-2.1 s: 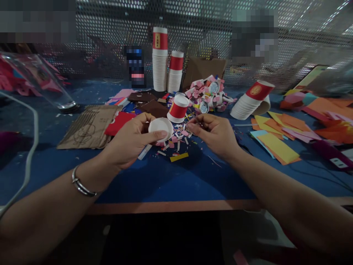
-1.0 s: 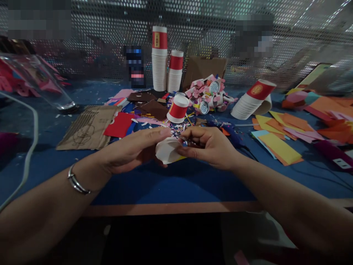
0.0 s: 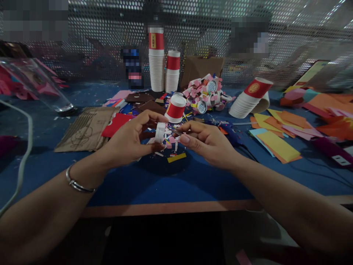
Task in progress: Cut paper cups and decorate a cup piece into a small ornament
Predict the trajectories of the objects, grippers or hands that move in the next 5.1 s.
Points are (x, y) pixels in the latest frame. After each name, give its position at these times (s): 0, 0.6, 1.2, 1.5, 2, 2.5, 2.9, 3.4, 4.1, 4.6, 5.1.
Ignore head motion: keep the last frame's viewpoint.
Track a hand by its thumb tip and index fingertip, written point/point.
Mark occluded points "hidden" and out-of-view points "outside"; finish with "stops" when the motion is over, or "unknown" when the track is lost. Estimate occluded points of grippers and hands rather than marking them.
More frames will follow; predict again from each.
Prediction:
white paper cup bottom: (161, 133) (160, 130) (161, 133) (161, 133) (160, 131) (162, 134) (161, 134) (159, 133) (166, 154) stops
small metal scissors: (179, 132) (175, 140) (176, 141) (176, 141) (175, 142) (181, 136) (181, 136) (181, 133) (181, 140) (185, 138) (186, 138)
left hand: (168, 149)/(168, 125) (166, 143)/(166, 121) (168, 147)/(167, 124) (167, 147)/(167, 126) (166, 144)/(165, 121) (164, 144)/(171, 125) (162, 143)/(171, 127) (165, 139)/(169, 128) (175, 153)/(171, 156) (178, 150)/(171, 156) (175, 151)/(168, 154)
right hand: (176, 137)/(177, 140) (170, 147)/(175, 150) (169, 147)/(178, 151) (172, 147)/(179, 152) (171, 147)/(180, 153) (173, 142)/(183, 151) (173, 140)/(186, 152) (174, 140)/(187, 150) (167, 150)/(179, 148) (168, 148)/(182, 148) (168, 148)/(179, 148)

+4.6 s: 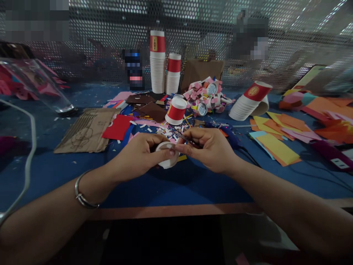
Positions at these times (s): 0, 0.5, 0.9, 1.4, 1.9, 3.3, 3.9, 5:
left hand: (178, 152)/(172, 158) (176, 153)/(169, 156) (181, 154)/(175, 156) (181, 154)/(175, 156) (180, 156)/(174, 160) (184, 160)/(171, 161) (179, 153)/(171, 151) (174, 149)/(170, 150)
right hand: (170, 151)/(183, 150) (169, 151)/(180, 150) (172, 152)/(181, 150) (174, 152)/(181, 149) (169, 154)/(177, 149) (173, 156)/(183, 153) (170, 149)/(175, 145) (169, 148)/(176, 148)

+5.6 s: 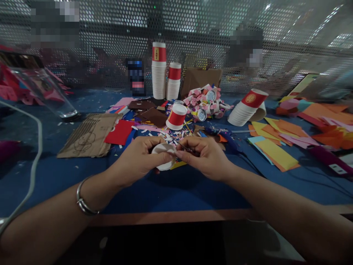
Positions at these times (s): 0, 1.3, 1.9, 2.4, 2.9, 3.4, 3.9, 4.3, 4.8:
white paper cup bottom: (164, 156) (160, 143) (165, 148) (166, 148) (165, 150) (165, 151) (166, 153) stops
small metal scissors: (185, 149) (177, 139) (179, 142) (179, 142) (180, 142) (179, 144) (179, 144) (179, 144) (178, 147)
left hand: (179, 156)/(172, 156) (175, 142)/(170, 141) (178, 145)/(174, 144) (178, 146)/(175, 144) (180, 148)/(172, 149) (179, 149)/(173, 151) (179, 152)/(173, 154) (178, 154)/(172, 156) (179, 155)/(172, 155)
right hand: (171, 156)/(177, 157) (173, 148)/(176, 145) (174, 152)/(179, 153) (176, 151)/(180, 153) (177, 151)/(179, 151) (177, 152)/(179, 152) (178, 153)/(180, 154) stops

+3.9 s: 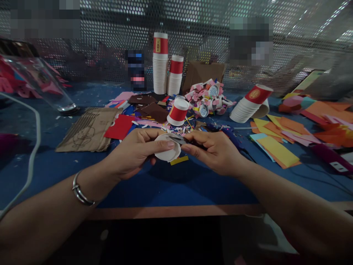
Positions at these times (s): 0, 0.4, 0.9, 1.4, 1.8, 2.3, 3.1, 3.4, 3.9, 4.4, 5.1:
left hand: (181, 147)/(174, 148) (180, 149)/(174, 151) (181, 150)/(174, 150) (182, 150)/(172, 151) (183, 153)/(173, 153) (183, 147)/(173, 151) (181, 149)/(174, 150) (184, 148)/(174, 151) (181, 141)/(173, 145) (178, 143)/(169, 148) (181, 145)/(169, 151)

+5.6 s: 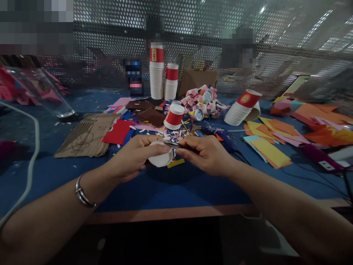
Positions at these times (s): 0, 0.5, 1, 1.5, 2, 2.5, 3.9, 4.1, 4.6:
white paper cup bottom: (161, 154) (160, 153) (161, 154) (160, 150) (166, 164) (166, 162) (155, 147) (158, 150) (168, 146)
small metal scissors: (175, 144) (175, 145) (175, 145) (179, 138) (180, 145) (177, 146) (206, 115) (202, 116) (185, 136)
left hand: (176, 149)/(164, 156) (178, 151)/(166, 155) (177, 149)/(166, 155) (176, 145)/(168, 153) (179, 154)/(176, 163) (183, 155)/(174, 150) (168, 133)/(160, 139) (170, 137)/(165, 140) (175, 150)/(170, 137)
right hand: (174, 152)/(182, 156) (174, 152)/(181, 156) (174, 151)/(182, 156) (175, 145)/(183, 149) (172, 152)/(179, 154) (175, 155)/(178, 155) (200, 119)/(202, 123) (196, 123)/(200, 127) (175, 142)/(182, 144)

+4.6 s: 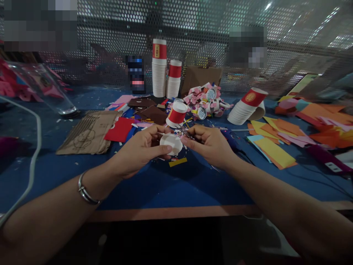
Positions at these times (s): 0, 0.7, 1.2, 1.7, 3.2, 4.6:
white paper cup bottom: (171, 144) (175, 143) (176, 145) (176, 148) (163, 139) (163, 171)
white paper cup bottom: hidden (176, 143) (177, 144) (179, 146) (179, 152) (179, 152)
small metal scissors: (189, 135) (189, 135) (190, 134) (189, 137) (191, 137) (191, 147)
left hand: (178, 148)/(173, 135) (181, 158)/(179, 131) (186, 162)/(181, 137) (187, 165)/(179, 143) (168, 134)/(162, 130) (153, 140)/(149, 141)
right hand: (178, 140)/(185, 142) (182, 142)/(183, 144) (182, 142)/(185, 146) (184, 143)/(189, 150) (182, 140)/(188, 143) (190, 150)/(191, 143)

